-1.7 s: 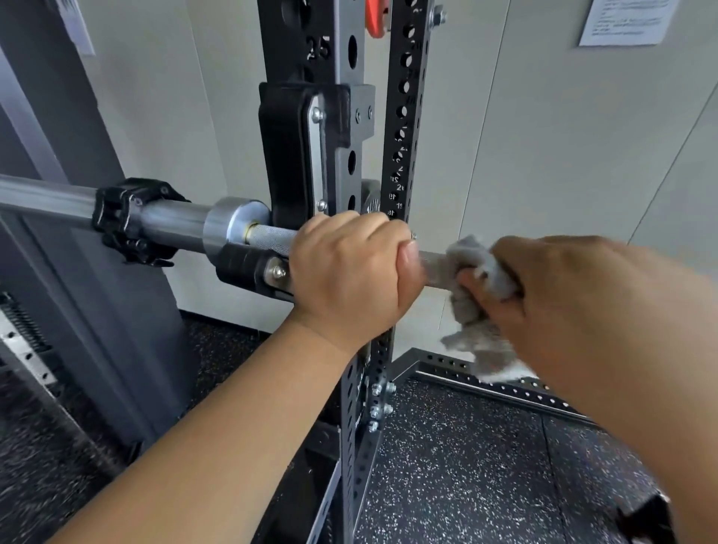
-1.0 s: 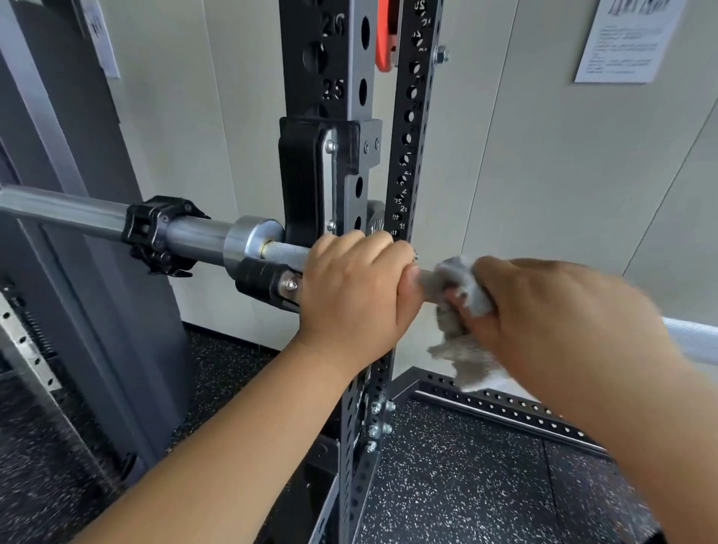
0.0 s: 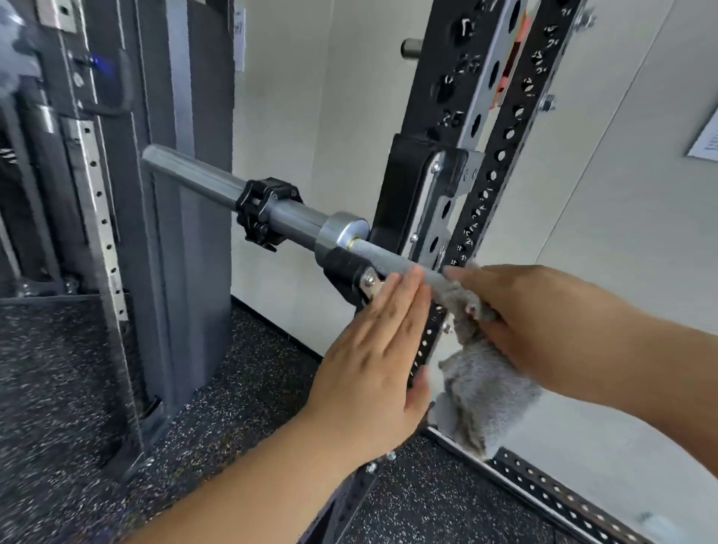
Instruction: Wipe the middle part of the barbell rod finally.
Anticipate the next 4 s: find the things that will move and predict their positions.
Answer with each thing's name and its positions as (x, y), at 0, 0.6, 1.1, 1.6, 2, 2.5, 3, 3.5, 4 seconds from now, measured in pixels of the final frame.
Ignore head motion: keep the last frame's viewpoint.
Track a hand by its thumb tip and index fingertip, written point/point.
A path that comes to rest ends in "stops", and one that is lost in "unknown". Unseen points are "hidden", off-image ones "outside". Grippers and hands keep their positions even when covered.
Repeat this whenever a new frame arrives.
gray cleaning cloth: (480, 370) (503, 289) (548, 322) (500, 296) (515, 304) (442, 271) (499, 294) (485, 293) (460, 280)
left hand: (422, 364)/(417, 282) (437, 361)/(420, 292) (549, 400)/(536, 344) (477, 380)/(490, 310) (474, 380)/(479, 308) (473, 381)/(477, 307) (480, 375)/(471, 308) (486, 367)/(473, 306) (489, 364)/(468, 305)
right hand: (466, 296)/(441, 279) (497, 235)/(439, 211) (514, 306)/(464, 297) (450, 269)/(416, 288) (464, 286)/(425, 293) (425, 266)/(391, 265) (456, 283)/(416, 280) (439, 275)/(411, 286) (429, 270)/(398, 282)

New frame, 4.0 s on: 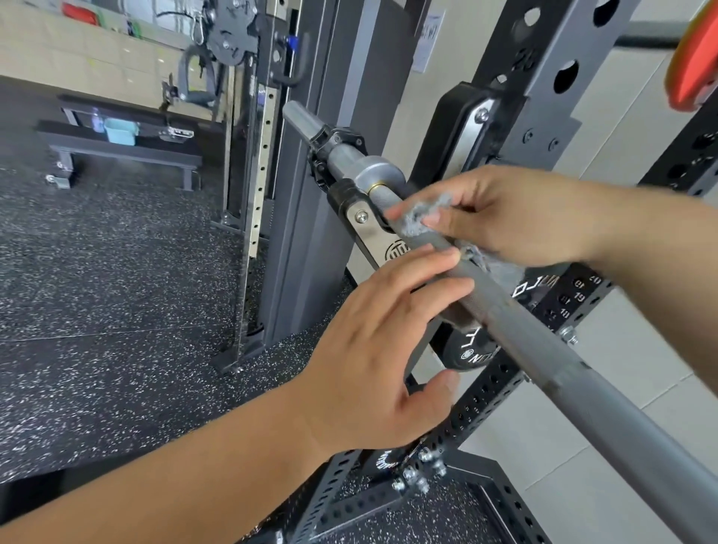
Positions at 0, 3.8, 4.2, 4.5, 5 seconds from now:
gray cleaning cloth: (460, 247) hidden (427, 204) (421, 202) (400, 195)

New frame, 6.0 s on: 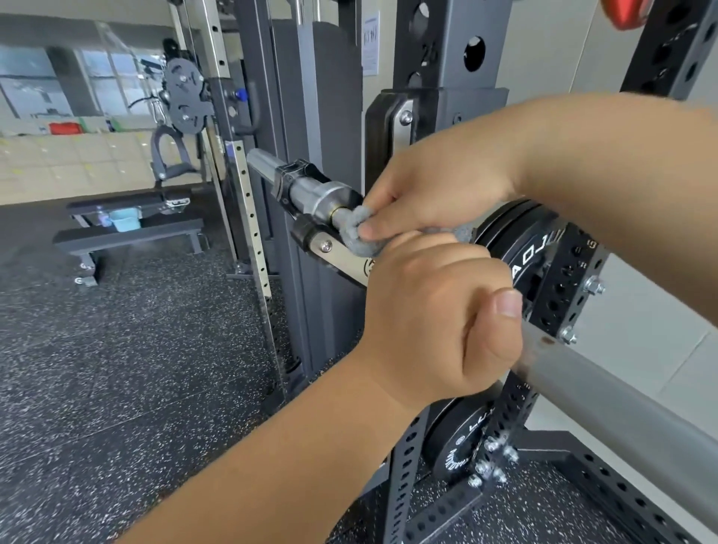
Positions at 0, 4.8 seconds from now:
gray cleaning cloth: (359, 230) (404, 227)
left hand: (495, 261)/(473, 305) (518, 314)/(525, 318)
right hand: (362, 236)/(399, 251) (403, 244)/(377, 217)

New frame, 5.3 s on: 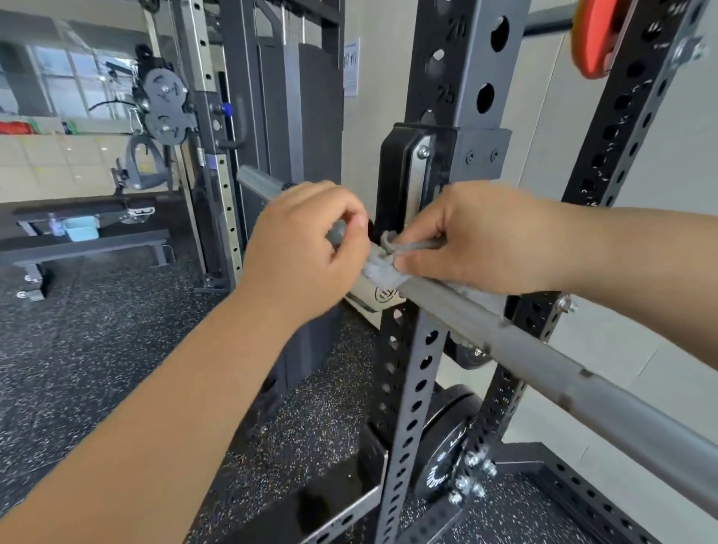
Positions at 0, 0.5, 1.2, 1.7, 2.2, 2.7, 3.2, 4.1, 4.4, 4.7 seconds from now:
gray cleaning cloth: (390, 266) (412, 289) (448, 320) (397, 282) (395, 280) (383, 282) (395, 277) (351, 230) (372, 247) (371, 246)
left hand: (351, 216)/(356, 228) (369, 247)/(383, 250) (365, 261)/(386, 247) (371, 266)/(379, 275) (367, 258)/(403, 265) (364, 257)/(393, 268) (332, 206)/(361, 210) (347, 200)/(329, 226) (347, 200)/(333, 225) (347, 199)/(343, 226)
right hand: (393, 258)/(397, 274) (418, 281)/(385, 279) (422, 319)/(394, 316) (389, 265)/(437, 284) (386, 267)/(419, 279) (374, 270)/(426, 290) (367, 274)/(413, 289) (346, 238)/(355, 238) (378, 244)/(367, 244) (374, 248)/(377, 252)

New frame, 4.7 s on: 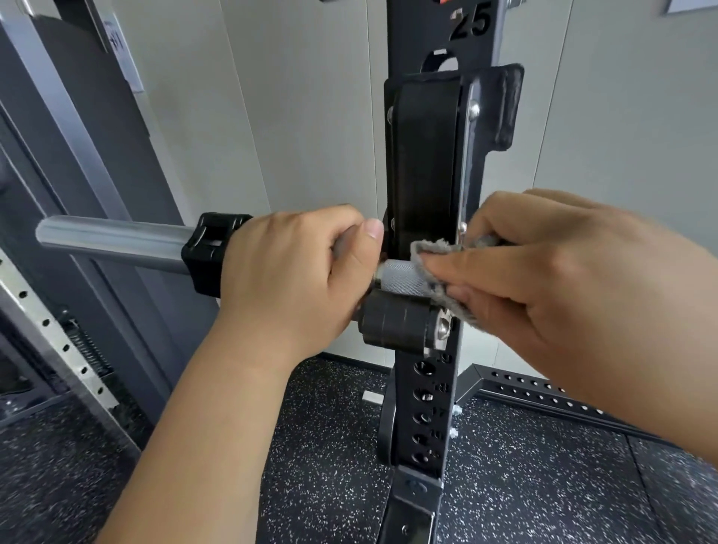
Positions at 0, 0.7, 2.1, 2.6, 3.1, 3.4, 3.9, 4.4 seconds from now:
gray cleaning cloth: (438, 269) (412, 268) (435, 255) (451, 256) (465, 257) (512, 286) (500, 290) (499, 266)
right hand: (460, 271)/(439, 274) (444, 271)/(425, 284) (446, 281)/(371, 247) unknown

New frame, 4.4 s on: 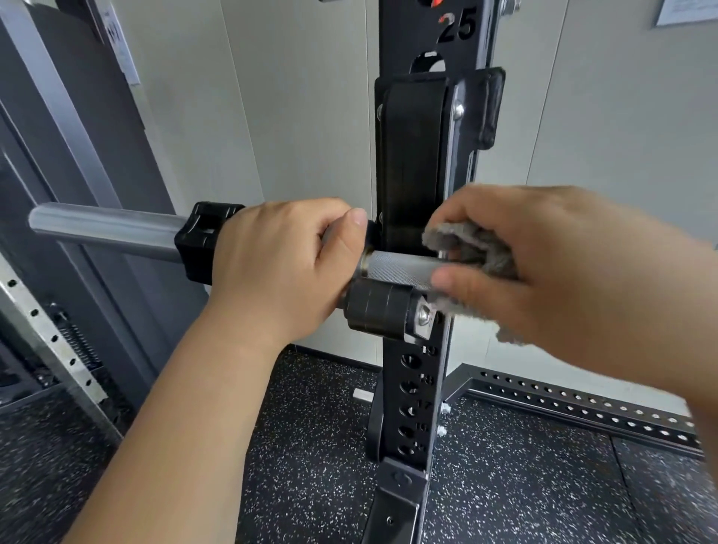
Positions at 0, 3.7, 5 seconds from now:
left hand: (351, 202)/(335, 242) (347, 202)/(337, 239) (343, 221)/(362, 210)

